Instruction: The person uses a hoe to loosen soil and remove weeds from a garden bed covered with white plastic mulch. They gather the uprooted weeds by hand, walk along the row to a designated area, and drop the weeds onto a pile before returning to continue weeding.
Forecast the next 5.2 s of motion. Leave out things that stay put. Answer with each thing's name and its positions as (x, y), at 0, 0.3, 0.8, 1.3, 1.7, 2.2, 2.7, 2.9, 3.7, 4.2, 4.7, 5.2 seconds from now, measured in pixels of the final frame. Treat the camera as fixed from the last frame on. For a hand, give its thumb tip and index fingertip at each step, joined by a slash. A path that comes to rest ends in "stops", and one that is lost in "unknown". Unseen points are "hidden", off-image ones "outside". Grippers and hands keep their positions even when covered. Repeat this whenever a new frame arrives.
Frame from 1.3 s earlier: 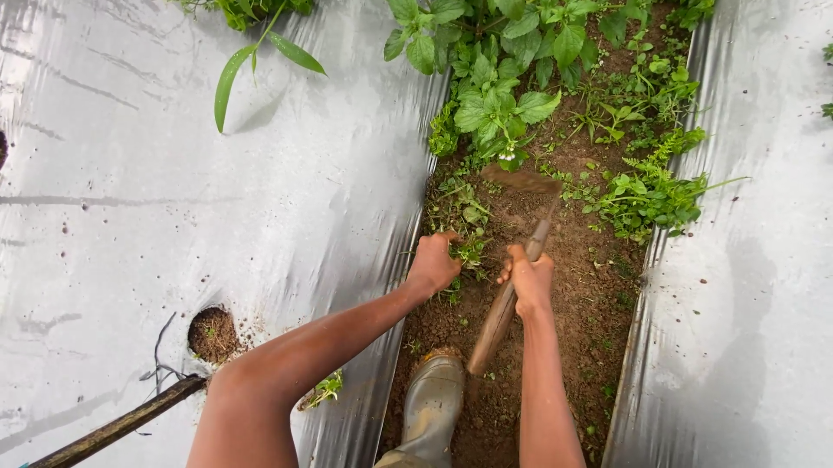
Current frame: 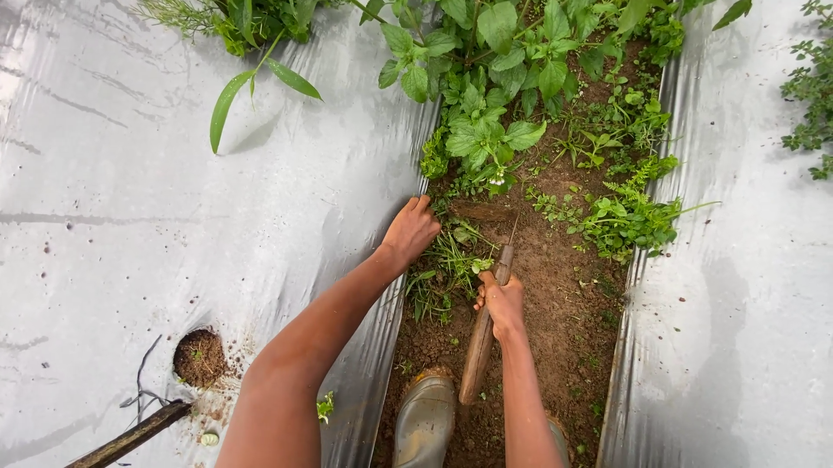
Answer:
small hoe with wooden handle: (500, 276) (509, 277) (540, 281) (540, 291) (546, 302) (547, 309) (580, 306) (618, 318) (683, 334) (628, 298) (596, 293) (595, 293)
bunch of uprooted green weeds: (449, 263) (453, 273) (458, 271) (452, 260) (457, 225) (450, 216) (458, 193) stops
left hand: (424, 229)/(423, 229) (442, 257)/(444, 257) (450, 321)/(479, 282) (444, 280)/(465, 282) (453, 237)/(471, 224) (470, 285)/(481, 256) (453, 281)/(443, 279) (512, 257)/(508, 257) (658, 268)/(687, 257) (609, 232)/(608, 228) (595, 224)/(601, 227) (589, 227)/(590, 228)
right hand: (483, 275)/(482, 280) (493, 273)/(491, 276) (524, 272)/(521, 277) (525, 279)/(522, 285) (531, 287)/(532, 292) (536, 293)/(541, 299) (568, 296)/(569, 297) (613, 307)/(613, 307) (663, 318)/(664, 320) (614, 291)/(613, 292) (588, 283)/(593, 285) (580, 285)/(587, 288)

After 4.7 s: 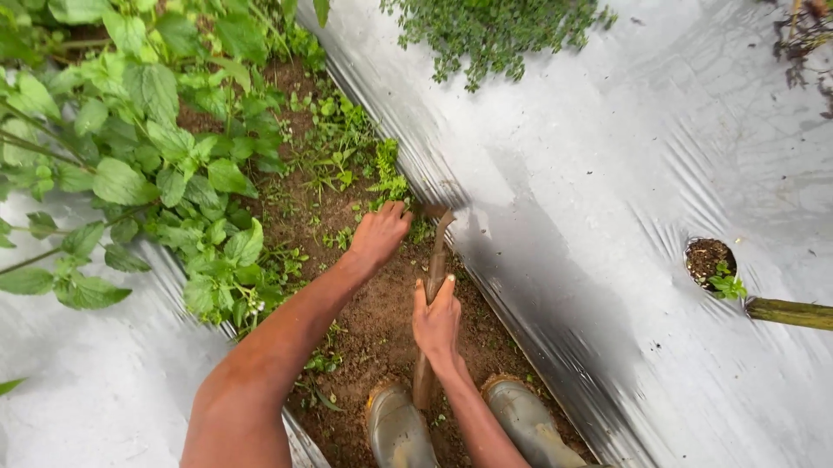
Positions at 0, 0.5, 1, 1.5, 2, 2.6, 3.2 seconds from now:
left hand: (395, 224)/(401, 222) (394, 228)/(396, 227) (391, 231)/(396, 231) (384, 239)/(386, 240) (379, 248)/(381, 248) (408, 233)/(396, 203) (410, 239)/(408, 239)
right hand: (422, 286)/(428, 281) (418, 293)/(426, 288) (419, 295)/(425, 288) (418, 296)/(420, 295) (417, 296)/(419, 297) (418, 300)/(419, 302) (423, 297)/(430, 297)

